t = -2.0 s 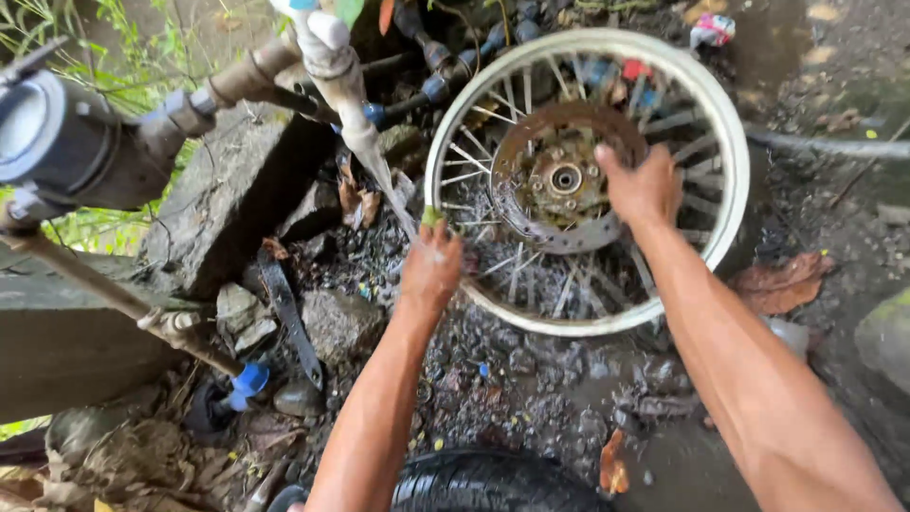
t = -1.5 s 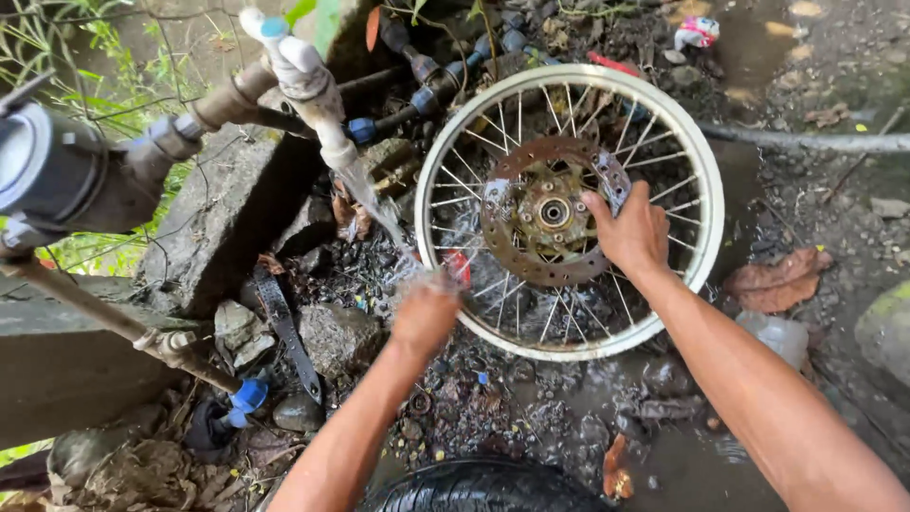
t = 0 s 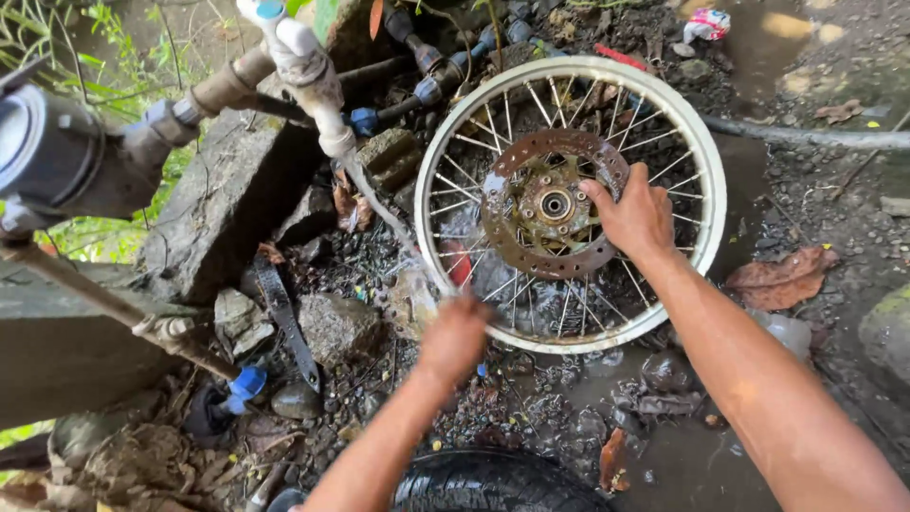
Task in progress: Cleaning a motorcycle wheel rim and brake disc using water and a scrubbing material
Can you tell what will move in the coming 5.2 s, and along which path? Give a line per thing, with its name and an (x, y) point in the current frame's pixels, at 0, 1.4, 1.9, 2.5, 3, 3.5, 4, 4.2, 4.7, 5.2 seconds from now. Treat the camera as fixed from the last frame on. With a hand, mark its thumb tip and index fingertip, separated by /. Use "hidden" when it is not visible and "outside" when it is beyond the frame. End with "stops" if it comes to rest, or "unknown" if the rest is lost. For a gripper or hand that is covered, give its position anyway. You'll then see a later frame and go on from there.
spoked motorcycle wheel with brake disc: (566, 205) (554, 225) (544, 218) (546, 206) stops
green scrubbing pad: hidden (407, 268) (432, 300) (391, 240) (404, 249) (416, 267) (431, 284) (476, 319) (440, 301) (430, 293)
left hand: (473, 326)/(482, 321) (435, 301)/(444, 294) (467, 321)/(473, 317) (423, 272)/(426, 270) (432, 278)/(433, 281) (442, 296)/(447, 288) (453, 309)/(466, 304) (500, 341)/(510, 332) (465, 331)/(478, 315) (456, 329)/(468, 309)
right hand: (577, 188)/(618, 194) (509, 266)/(518, 216) (489, 269)/(468, 229) (478, 249)/(470, 216) (482, 248)/(471, 213) (482, 251)/(472, 214) (479, 235)/(476, 218) (485, 227)/(497, 230) (433, 243)/(435, 264) (411, 260)/(410, 264)

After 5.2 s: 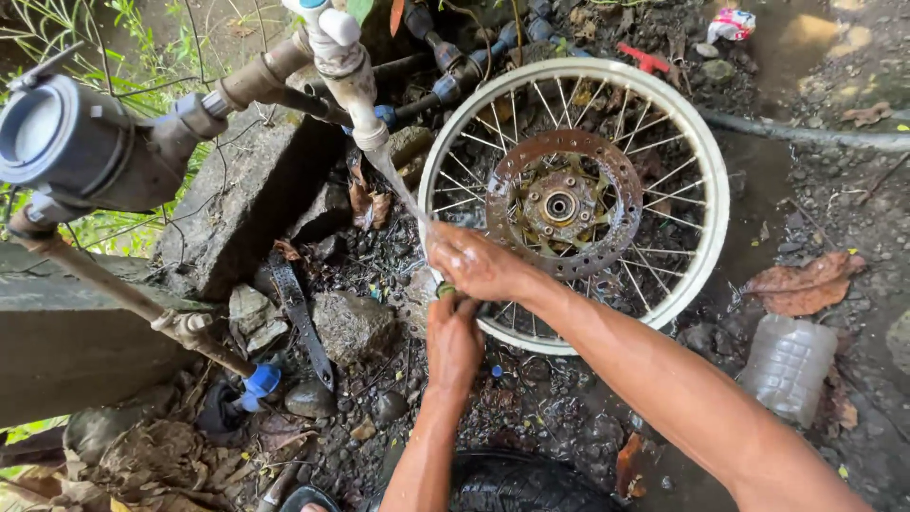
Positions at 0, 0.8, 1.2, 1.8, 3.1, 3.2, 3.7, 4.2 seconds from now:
green scrubbing pad: (448, 290) (495, 314) (494, 314) (492, 315) (487, 311) (487, 312) (493, 316) (468, 304)
left hand: (473, 328)/(485, 308) (514, 349)/(526, 337) (517, 348)/(528, 336) (513, 347)/(524, 330) (513, 346)/(523, 328) (512, 345)/(513, 336) (521, 345)/(527, 336) (485, 331)/(492, 327)
right hand: (433, 256)/(432, 261) (494, 230)/(469, 272) (441, 205)/(475, 239) (511, 210)/(561, 247) (519, 212)/(573, 270) (498, 239)/(558, 285) (447, 426)/(512, 435) (455, 268)/(495, 300)

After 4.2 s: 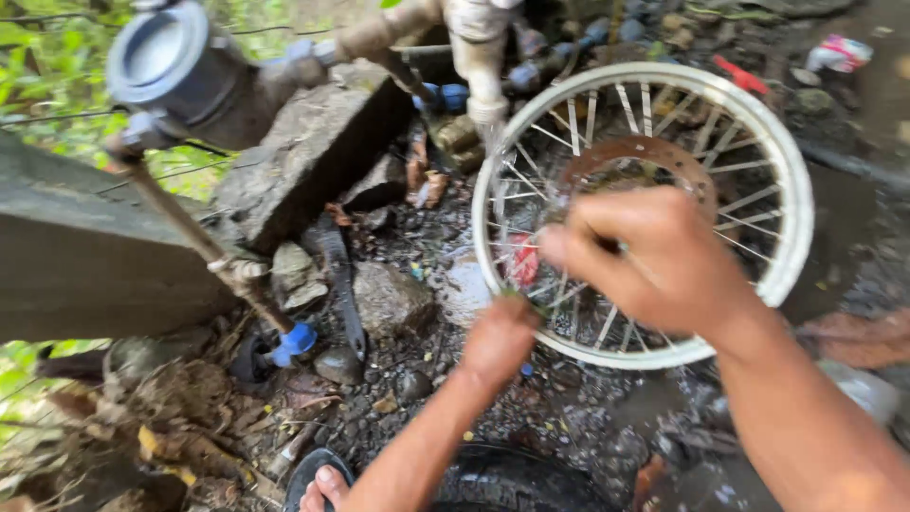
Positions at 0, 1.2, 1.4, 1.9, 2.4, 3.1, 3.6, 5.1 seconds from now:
green scrubbing pad: (512, 300) (539, 328) (490, 276) (545, 327) (487, 275) (465, 232) hidden hidden
left hand: (525, 330)/(533, 327) (564, 355)/(575, 347) (512, 303)/(516, 302) (576, 362)/(581, 352) (501, 302)/(504, 293) (480, 264)/(494, 253) (498, 266)/(501, 260) (486, 239)/(489, 235)
right hand: (556, 262)/(593, 302) (576, 282)/(585, 220) (573, 277)/(582, 224) (570, 276)/(580, 228) (610, 203)/(625, 173) (656, 223)/(690, 168) (486, 236)/(492, 238) (531, 283)/(529, 290)

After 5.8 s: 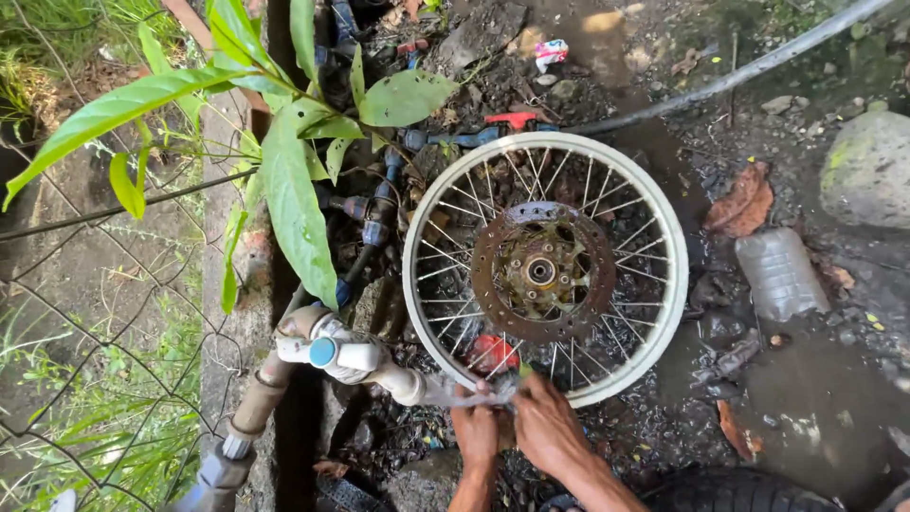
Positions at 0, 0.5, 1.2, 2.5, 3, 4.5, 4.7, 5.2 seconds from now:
spoked motorcycle wheel with brake disc: (543, 272) (540, 273) (536, 268) (580, 273) (582, 273) (573, 285) stops
green scrubbing pad: (523, 373) (509, 376) (497, 406) (445, 341) (484, 348) hidden (474, 388) hidden
left hand: (481, 386)/(488, 391) (479, 397)/(485, 397) (477, 397)/(478, 407) (461, 360)/(456, 354) (467, 352)/(473, 367) (461, 364)/(474, 385) (461, 365)/(475, 381) (466, 368)/(479, 388)
right hand: (519, 413)/(506, 395) (512, 413)/(501, 395) (505, 426)/(499, 417) (611, 426)/(596, 401) (477, 374)/(484, 356) (481, 382)/(477, 361) (478, 351)/(473, 378) (485, 376)/(479, 370)

